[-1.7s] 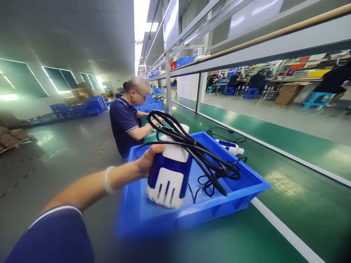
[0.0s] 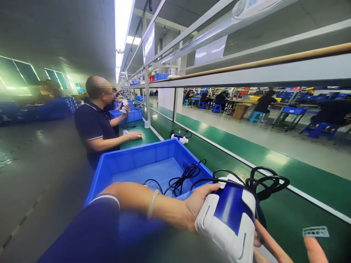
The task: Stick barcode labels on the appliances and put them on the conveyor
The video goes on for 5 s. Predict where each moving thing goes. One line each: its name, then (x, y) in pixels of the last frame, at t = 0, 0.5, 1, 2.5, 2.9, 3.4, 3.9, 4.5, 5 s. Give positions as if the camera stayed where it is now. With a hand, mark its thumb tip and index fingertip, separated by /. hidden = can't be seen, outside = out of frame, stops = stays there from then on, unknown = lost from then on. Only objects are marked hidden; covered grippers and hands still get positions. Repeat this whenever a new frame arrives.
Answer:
white and blue corded appliance: (229, 216) (256, 215) (251, 223) (249, 219) (248, 219) (249, 224) (251, 237) (250, 244) (248, 240)
small barcode label: hidden hidden (266, 259) (252, 244) (252, 243) (252, 250) (249, 252) (247, 255) (248, 251)
left hand: (217, 183)/(243, 212) (246, 194)/(254, 204) (261, 224)/(256, 214) (264, 229)/(248, 202) (262, 227)/(245, 200) (264, 237)/(252, 209) (262, 238)/(262, 234) (261, 243)/(261, 240) (260, 239)/(258, 237)

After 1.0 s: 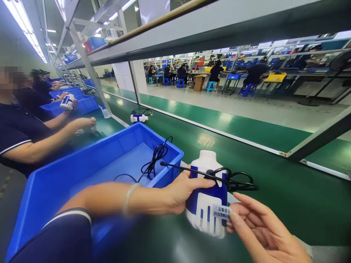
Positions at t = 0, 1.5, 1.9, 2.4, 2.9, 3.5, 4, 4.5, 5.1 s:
white and blue corded appliance: (207, 193) (205, 189) (204, 189) (206, 194) (208, 208) (208, 214) (204, 217) (233, 165) (197, 146)
small barcode label: (222, 212) (211, 203) (211, 203) (212, 210) (209, 212) (209, 214) (210, 207) hidden hidden
left hand: (216, 185)/(213, 174) (218, 189)/(206, 167) (217, 188)/(204, 165) (219, 195)/(209, 171) (218, 196)/(218, 190) (218, 200)/(218, 194) (217, 195)/(216, 191) (227, 208)/(215, 183) (221, 199)/(215, 181)
right hand: (225, 217)/(230, 197) (220, 208)/(228, 201) (219, 209)/(229, 200) (205, 201)/(238, 176) (236, 200)/(233, 191) (223, 220)/(234, 181) (252, 187)/(249, 193) (260, 145)/(261, 151) (221, 229)/(219, 225)

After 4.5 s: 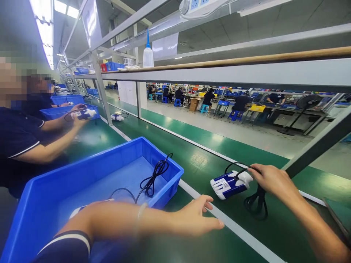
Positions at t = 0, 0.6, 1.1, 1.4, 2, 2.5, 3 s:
white and blue corded appliance: (230, 184) (200, 165) stops
left hand: (226, 225)/(214, 201) (220, 216)/(214, 199) (219, 215)/(216, 206) (222, 223)/(219, 213) outside/(215, 258) outside/(216, 258) (232, 241)/(217, 243)
right hand: (249, 168)/(250, 174) (219, 251)/(217, 248) outside outside outside outside outside

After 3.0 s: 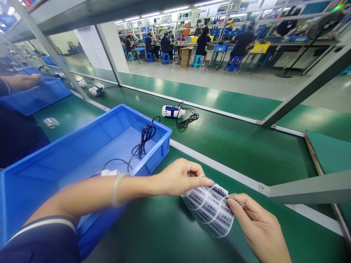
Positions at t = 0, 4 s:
white and blue corded appliance: (105, 175) (159, 191)
left hand: (215, 184)/(202, 186) (157, 173)/(150, 174)

